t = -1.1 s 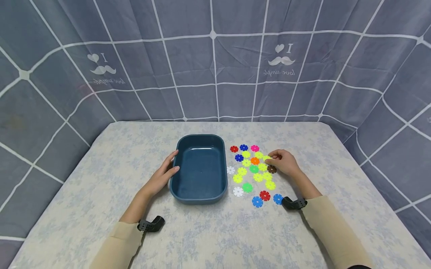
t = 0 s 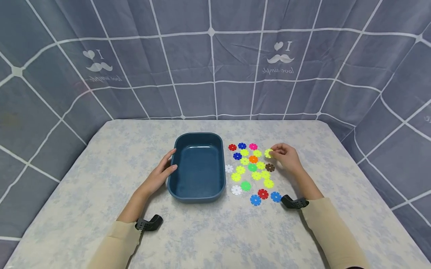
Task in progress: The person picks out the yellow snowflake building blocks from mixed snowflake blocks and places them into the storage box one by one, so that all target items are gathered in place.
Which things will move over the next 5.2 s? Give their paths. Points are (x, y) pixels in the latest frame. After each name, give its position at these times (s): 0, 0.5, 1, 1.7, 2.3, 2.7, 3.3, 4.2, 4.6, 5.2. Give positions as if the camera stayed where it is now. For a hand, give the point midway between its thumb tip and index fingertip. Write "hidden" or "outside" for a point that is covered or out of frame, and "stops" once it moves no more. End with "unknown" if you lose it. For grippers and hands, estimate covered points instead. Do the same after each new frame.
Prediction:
yellow snowflake block: (269, 153) (264, 149) (252, 146) (238, 146) (226, 145) (219, 144) (207, 140) (193, 135) (190, 135) (188, 142)
right hand: (269, 151) (263, 147) (251, 144) (237, 143) (226, 143) (218, 141) (206, 137) (191, 132) (189, 132) (186, 139)

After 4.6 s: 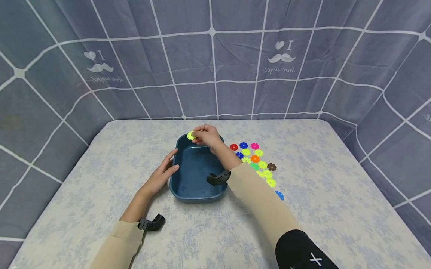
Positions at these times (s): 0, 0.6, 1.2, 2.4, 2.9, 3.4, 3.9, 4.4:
yellow snowflake block: (191, 135) (189, 142) (188, 151) stops
right hand: (190, 132) (187, 140) (186, 149) (188, 150) (189, 149) (186, 144) (195, 139) (209, 135)

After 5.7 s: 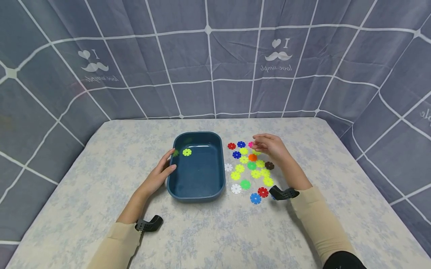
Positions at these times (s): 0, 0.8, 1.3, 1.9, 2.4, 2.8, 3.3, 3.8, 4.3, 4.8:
yellow snowflake block: (257, 152) (257, 152) (257, 152) (256, 151) (257, 150) (259, 149) (257, 146) (251, 144) (242, 141) (233, 137)
right hand: (253, 138) (260, 144) (256, 151) (256, 152) (257, 150) (259, 147) (256, 145) (251, 143) (243, 140) (234, 136)

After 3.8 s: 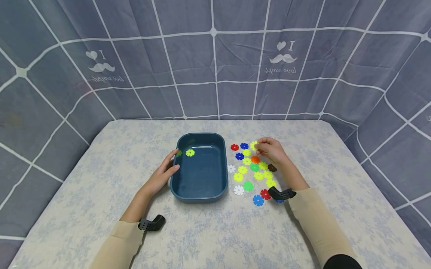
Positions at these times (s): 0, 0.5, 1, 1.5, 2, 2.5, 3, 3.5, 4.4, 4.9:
yellow snowflake block: (255, 146) (246, 142) (237, 139) (227, 137) (216, 137) (207, 139) (196, 142) (190, 144) (189, 160) (189, 161)
right hand: (254, 144) (246, 141) (237, 137) (227, 135) (216, 135) (207, 138) (195, 141) (188, 142) (187, 160) (188, 160)

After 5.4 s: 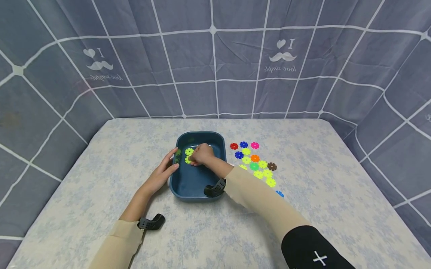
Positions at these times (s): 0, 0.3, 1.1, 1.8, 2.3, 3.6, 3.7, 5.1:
right hand: (187, 159) (187, 159) (188, 155) (187, 147) (197, 143) (240, 137) (242, 137) (267, 155)

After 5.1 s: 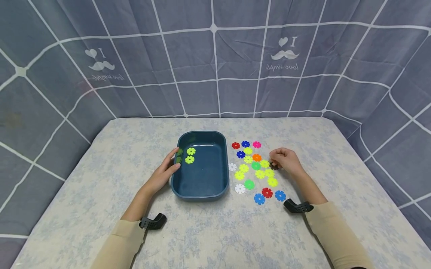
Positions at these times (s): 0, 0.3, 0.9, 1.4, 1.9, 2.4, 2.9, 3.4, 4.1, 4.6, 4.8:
yellow snowflake block: (265, 164) (265, 164) (265, 163) (266, 162) (267, 158) (258, 161) (247, 160) (234, 159) (218, 159) (208, 160) (205, 160)
right hand: (268, 155) (266, 159) (264, 164) (265, 161) (266, 158) (257, 159) (246, 159) (234, 157) (217, 158) (207, 158) (203, 158)

